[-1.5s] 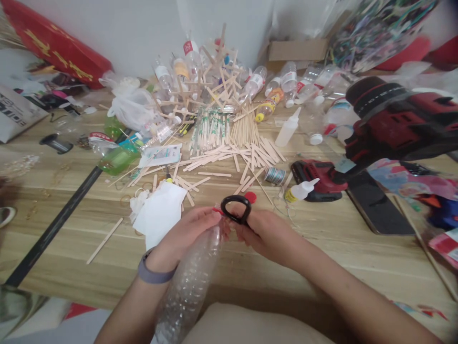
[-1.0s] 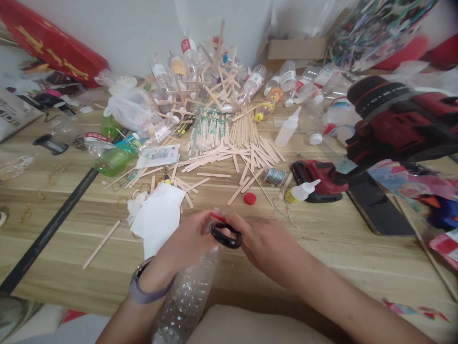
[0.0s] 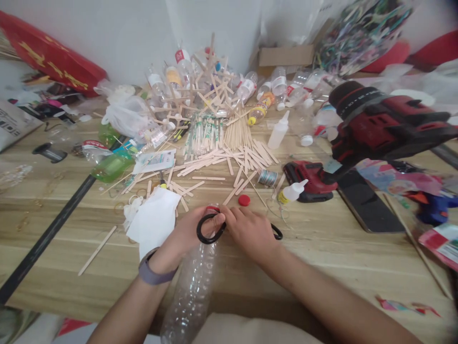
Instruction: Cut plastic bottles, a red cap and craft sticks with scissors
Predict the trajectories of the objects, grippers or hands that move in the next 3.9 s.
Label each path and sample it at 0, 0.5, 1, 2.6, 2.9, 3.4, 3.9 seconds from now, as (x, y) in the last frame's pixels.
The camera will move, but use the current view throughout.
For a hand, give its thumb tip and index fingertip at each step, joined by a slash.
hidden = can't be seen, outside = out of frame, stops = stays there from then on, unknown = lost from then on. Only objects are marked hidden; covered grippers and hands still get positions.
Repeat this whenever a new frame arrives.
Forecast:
clear plastic bottle with red neck ring: (192, 285) (197, 295) (199, 309) hidden (209, 316) (203, 305) (195, 310)
black scissors: (220, 226) (222, 222) (231, 235) (231, 240) (255, 224) (268, 213) (255, 223)
left hand: (228, 218)/(223, 226) (230, 213)/(225, 223) (244, 239)/(236, 244) unknown
right hand: (227, 218)/(221, 210) (229, 214)/(228, 213) (246, 238)/(235, 225) (243, 231)/(236, 227) (255, 222)/(246, 218) (254, 223)/(257, 228) (249, 234)/(259, 237)

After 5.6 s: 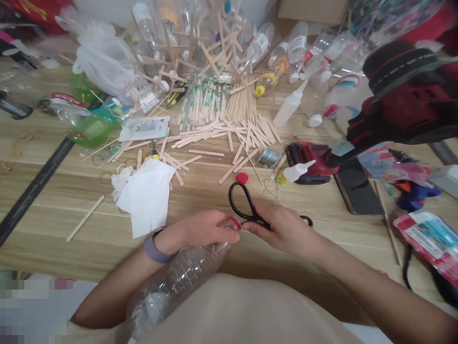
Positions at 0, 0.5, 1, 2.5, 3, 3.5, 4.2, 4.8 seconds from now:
clear plastic bottle with red neck ring: (179, 275) (183, 276) (179, 279) hidden (182, 282) (181, 287) (177, 285) (175, 292)
black scissors: (250, 213) (257, 215) (254, 220) (265, 219) (261, 223) (261, 228) (266, 215) (257, 225)
left hand: (239, 237)/(231, 243) (242, 219)/(240, 243) (238, 216)/(236, 238) unknown
right hand: (244, 224)/(250, 223) (249, 225)/(261, 224) (246, 231)/(264, 229) (256, 227)/(261, 227) (254, 234)/(263, 232) (251, 242)/(253, 245) (256, 222)/(260, 226) (250, 237)/(258, 233)

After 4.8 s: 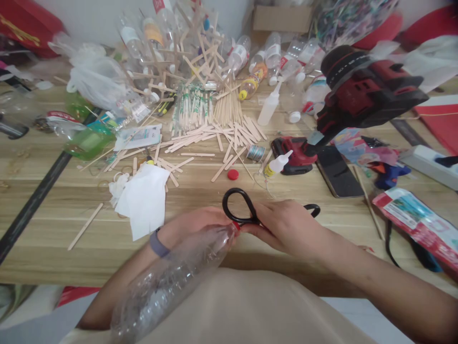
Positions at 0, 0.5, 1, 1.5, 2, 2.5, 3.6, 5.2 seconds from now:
clear plastic bottle with red neck ring: (174, 277) (182, 289) (178, 296) (165, 284) (170, 289) (184, 298) (173, 273) (184, 262)
black scissors: (248, 214) (250, 216) (248, 218) (249, 209) (249, 219) (251, 223) (240, 202) (235, 196)
left hand: (237, 221)/(236, 234) (242, 225)/(239, 245) (244, 229)/(239, 245) (236, 220)/(235, 237) (242, 227)/(237, 241) (248, 236)/(238, 249) (224, 198)/(227, 212) (226, 201)/(224, 211)
right hand: (241, 224)/(249, 221) (243, 237)/(247, 242) (241, 237)/(245, 242) (242, 221)/(251, 223) (241, 232)/(252, 232) (244, 246)/(248, 254) (234, 209)/(231, 200) (225, 202)/(223, 189)

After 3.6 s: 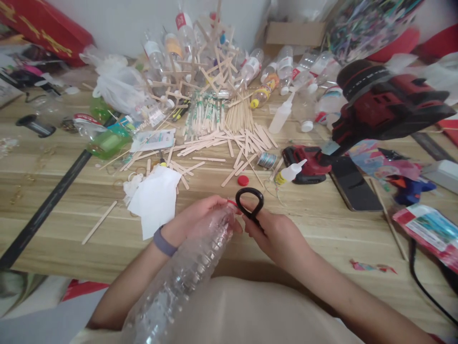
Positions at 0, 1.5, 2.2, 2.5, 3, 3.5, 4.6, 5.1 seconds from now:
clear plastic bottle with red neck ring: (182, 275) (194, 265) (184, 266) (184, 265) (185, 268) (186, 273) hidden (187, 267)
black scissors: (250, 208) (245, 202) (259, 204) (253, 205) (246, 209) (261, 197) (254, 212) (259, 205)
left hand: (235, 203)/(238, 217) (237, 207)/(235, 216) (234, 192)/(236, 214) (235, 195)/(234, 218) (234, 197)/(233, 218) (243, 207)/(243, 231) unknown
right hand: (244, 215)/(241, 206) (235, 207)/(233, 195) (243, 205)/(239, 193) (242, 206)/(240, 205) (239, 209)/(233, 196) (254, 200)/(245, 191) (246, 214)/(241, 209) (247, 206)/(239, 200)

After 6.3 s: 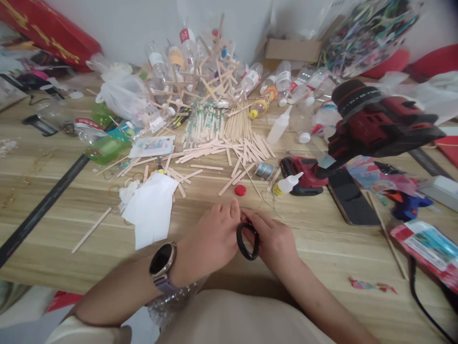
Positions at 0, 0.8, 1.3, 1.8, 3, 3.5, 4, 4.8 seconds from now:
clear plastic bottle with red neck ring: (182, 287) (157, 336) (185, 269) (184, 263) (191, 213) (196, 209) (190, 218) (191, 223)
black scissors: (249, 237) (247, 251) (243, 252) (244, 251) (271, 211) (274, 204) (272, 208) (272, 209)
left hand: (238, 228)/(243, 213) (222, 236)/(231, 212) (221, 243)/(229, 228) (221, 244)/(230, 224) (243, 214)/(248, 197) (246, 211)/(248, 195) (242, 214)/(247, 199) (240, 209)/(247, 197)
right hand: (249, 222)/(237, 213) (242, 231)/(234, 223) (238, 234)/(233, 232) (241, 233)/(235, 234) (257, 214)/(261, 220) (258, 209)/(266, 215) (256, 211)/(266, 219) (256, 213)/(265, 220)

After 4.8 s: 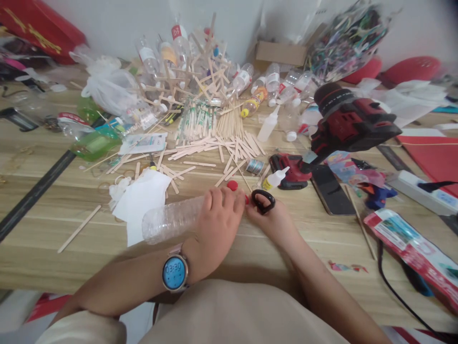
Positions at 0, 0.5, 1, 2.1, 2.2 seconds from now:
clear plastic bottle with red neck ring: (185, 217) (183, 225) (181, 229) (193, 254) (192, 255)
black scissors: (261, 202) (256, 207) (256, 214) (249, 231) (249, 231)
left hand: (232, 202)/(238, 191) (232, 206)/(235, 197) (231, 207)/(243, 190) (233, 224)/(241, 201) (233, 222)/(241, 202)
right hand: (247, 206)/(255, 212) (245, 207)/(250, 214) (253, 208)/(248, 203) (250, 212)/(239, 200) (250, 212)/(239, 200)

